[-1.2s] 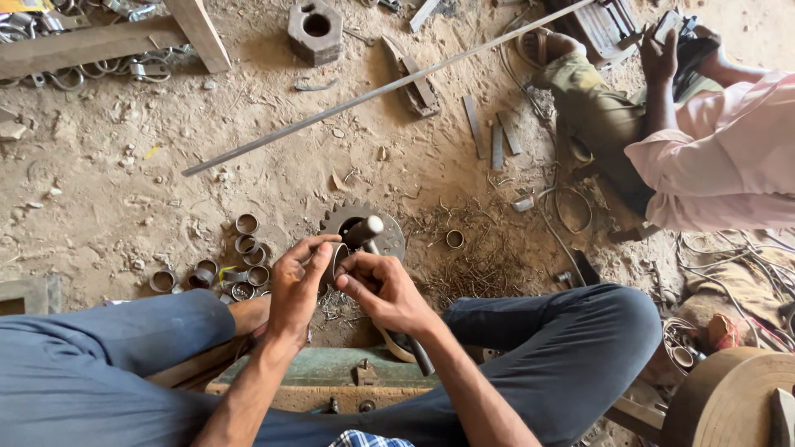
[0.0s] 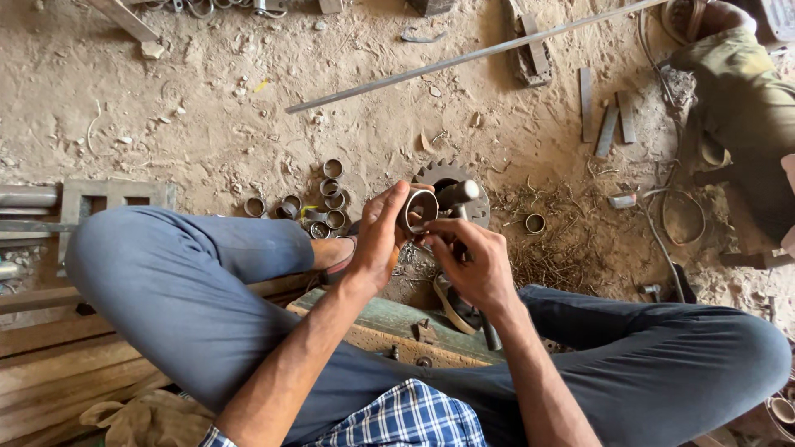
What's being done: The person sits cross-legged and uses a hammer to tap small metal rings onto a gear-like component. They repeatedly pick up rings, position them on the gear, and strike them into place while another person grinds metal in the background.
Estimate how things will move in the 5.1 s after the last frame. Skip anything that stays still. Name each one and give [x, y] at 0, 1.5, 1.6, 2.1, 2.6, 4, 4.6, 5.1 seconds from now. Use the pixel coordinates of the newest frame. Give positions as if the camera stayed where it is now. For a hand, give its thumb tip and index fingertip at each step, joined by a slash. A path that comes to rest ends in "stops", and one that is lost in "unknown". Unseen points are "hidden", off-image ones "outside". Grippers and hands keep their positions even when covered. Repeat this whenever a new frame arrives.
short steel ring: [421, 211] [405, 207] [405, 209] [417, 224] [418, 222] [423, 228] [418, 221] [417, 217]
left hand: [400, 185]/[427, 194] [386, 180]/[404, 202] [388, 182]/[405, 204] [408, 195]/[417, 226] [406, 194]/[419, 223] [418, 200]/[406, 234] [403, 191]/[419, 217] [403, 190]/[420, 204]
right hand: [432, 241]/[433, 225] [454, 226]/[446, 215] [437, 234]/[433, 220] [428, 246]/[423, 240] [448, 231]/[439, 232] [437, 253]/[436, 238] [432, 248]/[433, 238] [447, 227]/[445, 216]

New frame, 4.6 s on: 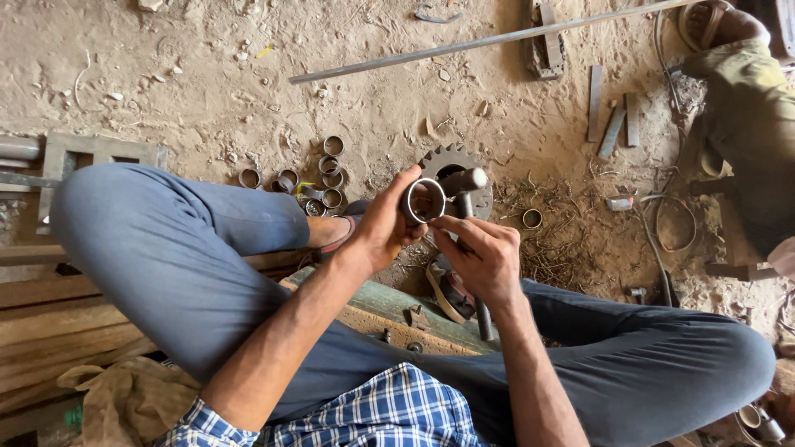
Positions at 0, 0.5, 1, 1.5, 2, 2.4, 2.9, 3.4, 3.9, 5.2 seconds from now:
short steel ring: [425, 201] [425, 196] [450, 205] [458, 206] [415, 165] [419, 175] [417, 179] stops
metal-handled hammer: [471, 236] [471, 236] [471, 236] [471, 236] [463, 234] [464, 206] [444, 196] [440, 198] [432, 207] [468, 230]
left hand: [412, 168]/[425, 197] [413, 167]/[428, 183] [454, 212]/[460, 180] [458, 223]/[466, 179] [427, 187]/[407, 142] [428, 196]/[405, 157] [430, 199]/[410, 161] [429, 207]/[408, 159] [432, 207]/[413, 168] [425, 206]/[414, 171]
right hand: [437, 230]/[439, 219] [454, 209]/[453, 198] [454, 206]/[458, 207] [468, 205]/[474, 206] [457, 233]/[479, 209] [467, 216]/[472, 187] [450, 202]/[445, 171] [445, 203]/[443, 170] [440, 215]/[434, 178] [466, 239]/[465, 206]

